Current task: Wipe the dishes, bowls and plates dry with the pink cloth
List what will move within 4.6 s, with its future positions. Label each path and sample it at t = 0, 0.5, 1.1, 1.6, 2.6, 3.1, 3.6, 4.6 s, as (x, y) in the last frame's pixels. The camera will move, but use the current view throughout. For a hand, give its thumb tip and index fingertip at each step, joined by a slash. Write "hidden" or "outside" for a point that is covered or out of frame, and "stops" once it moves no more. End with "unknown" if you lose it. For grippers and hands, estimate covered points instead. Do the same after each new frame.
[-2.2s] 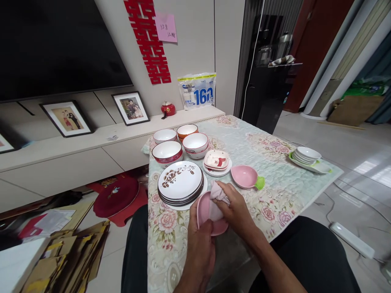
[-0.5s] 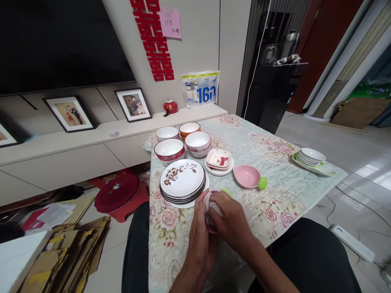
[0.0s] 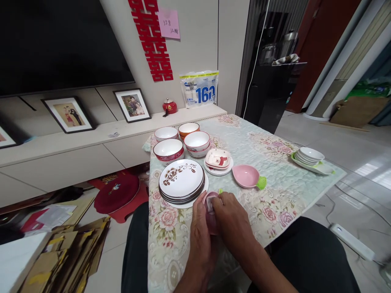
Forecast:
pink bowl with green leaf handle: (212, 212) (211, 208) (210, 211) (211, 212) (296, 170) (294, 169) stops
pink bowl with green leaf handle: (246, 176) (246, 176) (246, 176) (246, 176) (246, 176) (246, 176) (246, 176) (240, 182)
pale pink cloth: (210, 206) (209, 229) (232, 189) (234, 197) stops
left hand: (203, 200)/(207, 192) (202, 201)/(204, 193) (196, 197)/(198, 191) (196, 196)/(200, 189) (227, 210)/(224, 201) (227, 212)/(224, 203) (231, 211)/(227, 204) (216, 179)/(231, 176)
right hand: (220, 207)/(212, 210) (216, 223)/(209, 231) (234, 187)/(229, 184) (234, 190)/(231, 196) (307, 171)/(312, 181) (307, 172)/(305, 173) (335, 177)/(325, 177) (254, 181)/(253, 180)

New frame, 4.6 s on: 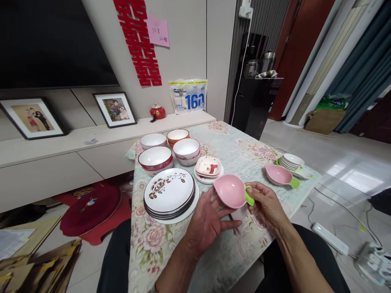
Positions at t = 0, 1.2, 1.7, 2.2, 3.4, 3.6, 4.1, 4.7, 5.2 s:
pink bowl with green leaf handle: (231, 191) (212, 201) (213, 209) (213, 208) (219, 219) (223, 230) (218, 208) (220, 224) (220, 217)
pale pink cloth: (227, 218) (236, 197) (215, 204) (215, 204) (219, 196) (206, 204) (227, 206) (217, 199) (227, 196)
left hand: (207, 190)/(222, 185) (197, 189)/(207, 183) (204, 194)/(217, 187) (201, 194)/(216, 187) (222, 206)/(230, 203) (232, 218)/(231, 223) (233, 222)/(215, 188) (226, 210)/(232, 213) (225, 212)/(229, 201)
right hand: (245, 189)/(244, 188) (239, 192)/(236, 183) (216, 205)/(210, 201) (215, 203)/(211, 195) (226, 203)/(216, 195) (220, 217)/(201, 209) (224, 198)/(228, 204) (225, 200)/(216, 198) (225, 193)/(219, 187)

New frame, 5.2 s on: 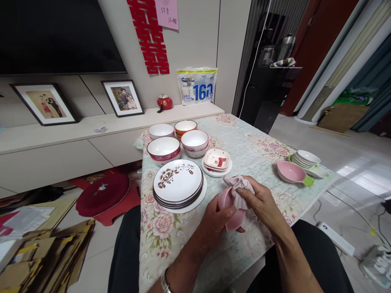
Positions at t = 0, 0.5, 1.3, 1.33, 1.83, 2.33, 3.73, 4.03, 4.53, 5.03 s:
pink bowl with green leaf handle: (231, 210) (227, 202) (229, 209) (230, 209) (233, 211) (229, 209) (235, 212) (229, 205) (233, 212) (235, 215)
pale pink cloth: (239, 190) (237, 189) (234, 188) (237, 188) (240, 188) (230, 192) (245, 185) (245, 187) (233, 194) (234, 195)
left hand: (237, 206)/(239, 195) (227, 197)/(232, 191) (231, 201)/(232, 188) (232, 202)/(233, 188) (232, 201)/(236, 189) (226, 194)/(229, 187) (228, 196)/(235, 192) (223, 193)/(228, 183) (227, 195)/(227, 191) (231, 195)/(238, 188)

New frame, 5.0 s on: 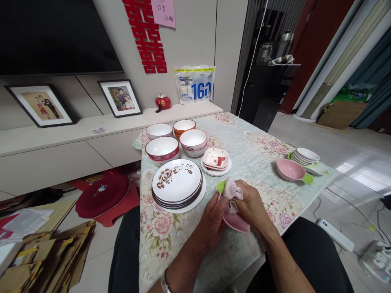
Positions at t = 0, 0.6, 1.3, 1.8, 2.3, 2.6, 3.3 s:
pink bowl with green leaf handle: (235, 214) (233, 212) (231, 211) (225, 205) (220, 199) (231, 205) (227, 203)
pale pink cloth: (233, 194) (235, 194) (233, 192) (230, 198) (228, 191) (236, 191) (241, 184)
left hand: (230, 195)/(237, 187) (234, 203)/(232, 189) (241, 214)/(239, 195) unknown
right hand: (231, 194)/(233, 199) (239, 194)/(231, 194) (231, 187)/(229, 190) (229, 188)/(229, 195) (229, 190)/(225, 188) (240, 187)/(234, 187) (240, 183)/(245, 168)

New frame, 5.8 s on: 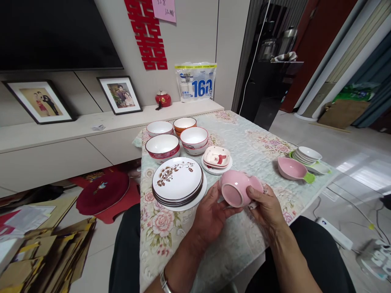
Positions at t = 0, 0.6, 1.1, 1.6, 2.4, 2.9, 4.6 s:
pink bowl with green leaf handle: (236, 189) (231, 191) (226, 196) (231, 197) (229, 195) (232, 192) (234, 197)
pale pink cloth: (254, 197) (256, 183) (237, 189) (238, 187) (240, 184) (244, 181) (251, 187)
left hand: (220, 187)/(226, 182) (227, 195)/(225, 189) (235, 202)/(229, 200) (237, 207)/(229, 205) (235, 202)/(229, 197) (234, 204)/(228, 197) (234, 204)/(234, 205)
right hand: (245, 185)/(240, 179) (259, 173)/(252, 174) (234, 190)/(225, 185) (239, 183)/(234, 178) (241, 178)/(235, 178) (246, 178)/(242, 174) (244, 182)/(242, 180)

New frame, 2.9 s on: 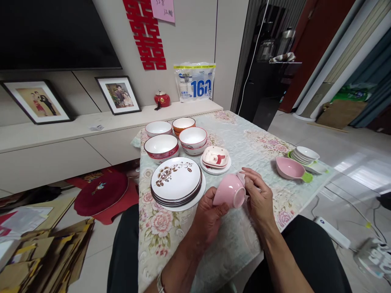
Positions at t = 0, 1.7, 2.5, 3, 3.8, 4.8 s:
pink bowl with green leaf handle: (230, 191) (233, 196) (221, 184) (217, 183) (218, 186) (236, 196)
pale pink cloth: (243, 181) (249, 186) (230, 192) (223, 196) (232, 198) (258, 201)
left hand: (232, 204)/(227, 196) (232, 204)/(232, 204) (223, 194)/(224, 187) (216, 188)/(216, 187) (216, 188)/(216, 182) (228, 200)/(229, 198)
right hand: (244, 177)/(240, 174) (242, 181)/(241, 180) (227, 193)/(224, 192) (225, 195)/(222, 193) (227, 192)/(225, 195) (249, 182)/(245, 181)

